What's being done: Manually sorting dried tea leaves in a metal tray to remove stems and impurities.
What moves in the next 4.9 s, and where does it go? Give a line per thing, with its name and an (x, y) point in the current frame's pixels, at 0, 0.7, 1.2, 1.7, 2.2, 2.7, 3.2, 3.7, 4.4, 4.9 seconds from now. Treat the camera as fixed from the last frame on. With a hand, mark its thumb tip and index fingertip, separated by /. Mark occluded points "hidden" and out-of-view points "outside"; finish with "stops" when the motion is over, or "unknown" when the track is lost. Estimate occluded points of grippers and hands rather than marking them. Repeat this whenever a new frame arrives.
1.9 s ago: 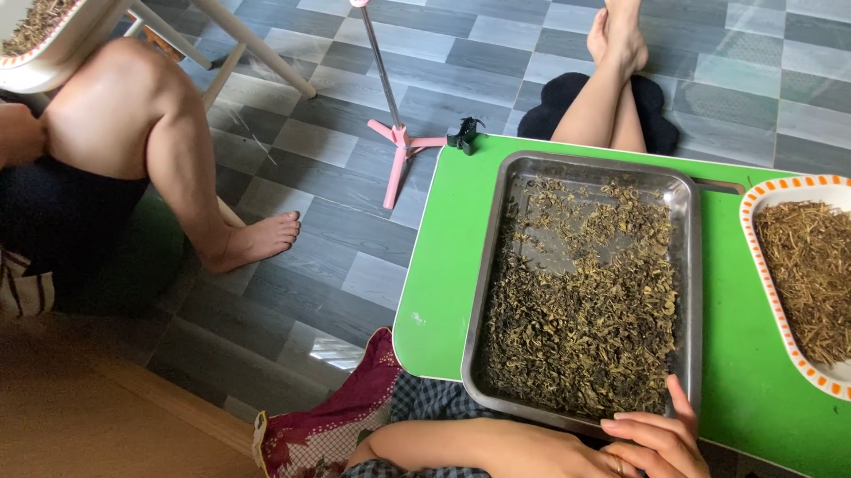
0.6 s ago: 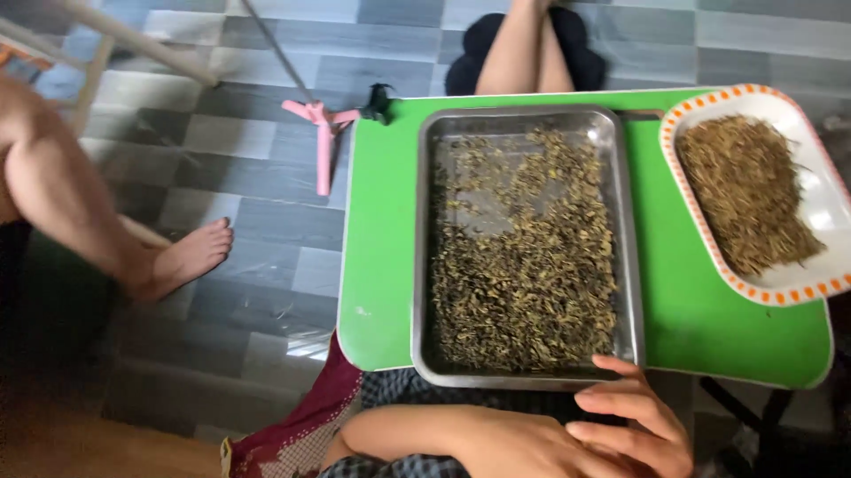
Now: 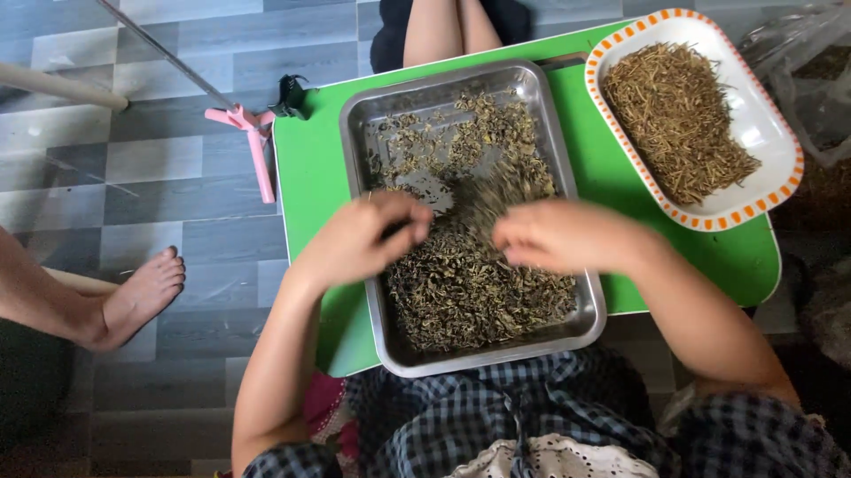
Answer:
left hand: (428, 234)/(433, 224) (448, 195)/(443, 194) (459, 203)/(465, 173) (447, 194)/(458, 184) (443, 198)/(450, 193) (450, 196)/(455, 184) stops
right hand: (511, 255)/(505, 249) (522, 155)/(502, 159) (501, 166)/(483, 153) (490, 191)/(490, 182) (499, 185)/(495, 176) (496, 187)/(497, 183) (493, 180)/(486, 177) (492, 180)/(491, 176) (482, 166)/(478, 169) (479, 186)/(480, 184)

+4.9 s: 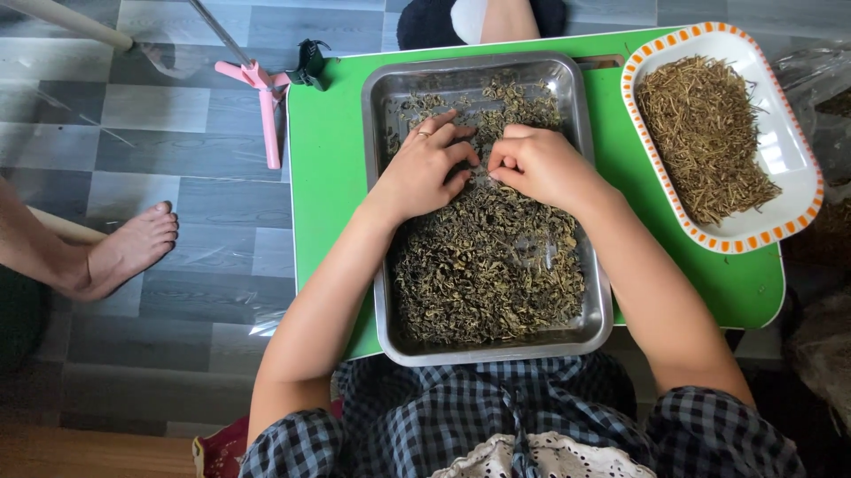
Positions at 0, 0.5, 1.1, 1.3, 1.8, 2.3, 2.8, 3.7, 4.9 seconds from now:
left hand: (469, 177)/(470, 166) (468, 177)/(469, 166) (468, 177)/(469, 165) (469, 175)/(471, 164) (464, 177)/(473, 165) (459, 173)/(469, 163) (458, 169)/(482, 156) (448, 142)/(463, 129) (513, 234)/(515, 195)
right hand: (498, 175)/(498, 173) (503, 162)/(503, 163) (499, 166)/(503, 162) (550, 128)/(544, 129) (683, 61)/(667, 63) (850, 49)/(784, 9) (532, 148)/(524, 139) (520, 145)/(522, 136) (529, 144)/(527, 140)

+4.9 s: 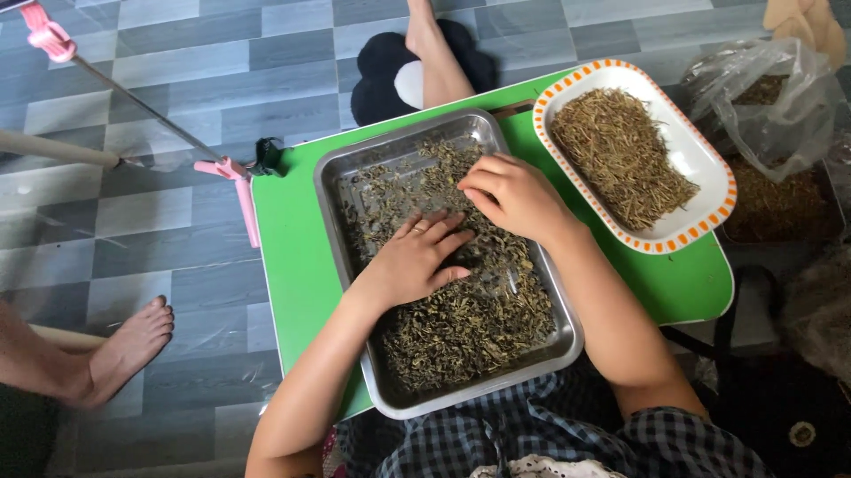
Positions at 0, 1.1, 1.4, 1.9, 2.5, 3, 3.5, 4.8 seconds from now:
left hand: (470, 272)/(467, 236) (422, 232)/(436, 186) (429, 234)/(431, 218) (425, 228)/(424, 212) (425, 221)/(420, 208) (423, 223)/(424, 202) (424, 224)/(423, 204) (417, 227)/(417, 219)
right hand: (468, 190)/(465, 187) (471, 200)/(464, 196) (482, 210)/(479, 217) (456, 223)/(458, 219) (456, 225)/(461, 220) (459, 218)/(462, 217) (464, 209)/(470, 211) (483, 200)/(477, 207)

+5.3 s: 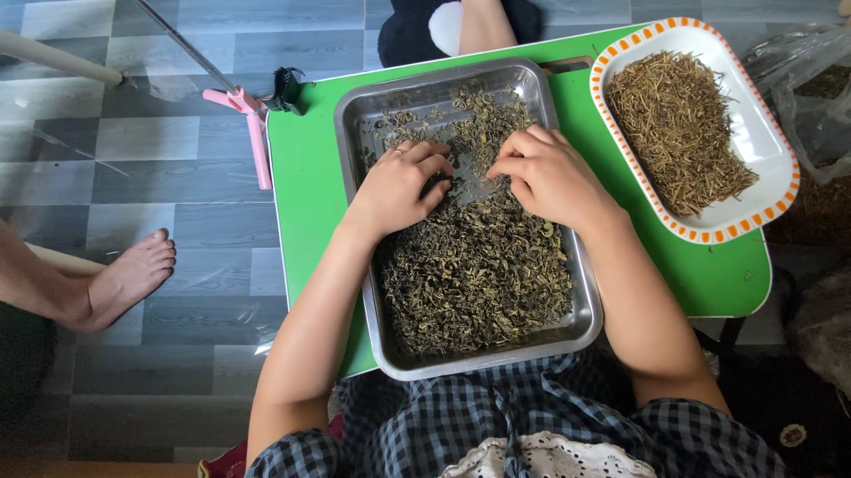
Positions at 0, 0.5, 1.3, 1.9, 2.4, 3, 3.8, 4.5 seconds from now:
right hand: (513, 175)/(495, 177) (500, 181)/(497, 178) (496, 183)/(496, 181) (497, 178)/(499, 176) (494, 180)/(498, 178) (521, 150)/(530, 154) (495, 146)/(487, 147) (489, 157)/(490, 155)

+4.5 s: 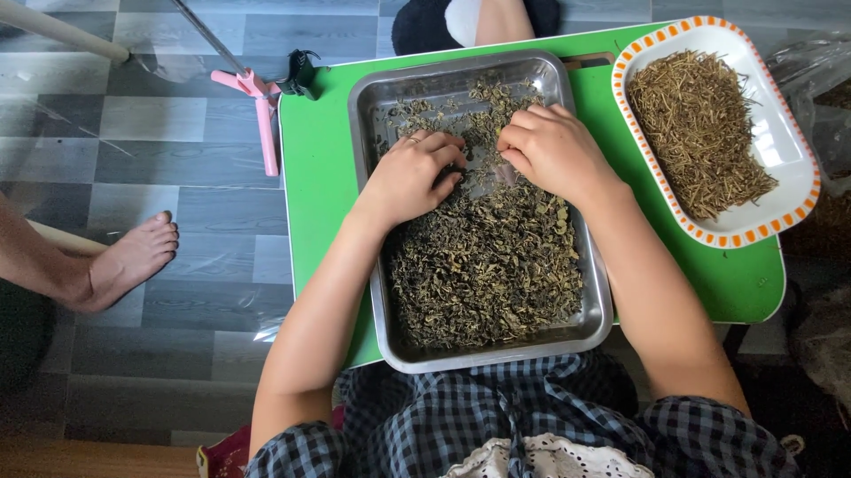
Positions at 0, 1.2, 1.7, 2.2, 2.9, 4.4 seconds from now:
right hand: (505, 152)/(506, 151) (515, 135)/(508, 132) (720, 80)/(709, 56) (563, 163)/(540, 181) (540, 154)/(533, 150) (537, 181)/(547, 175)

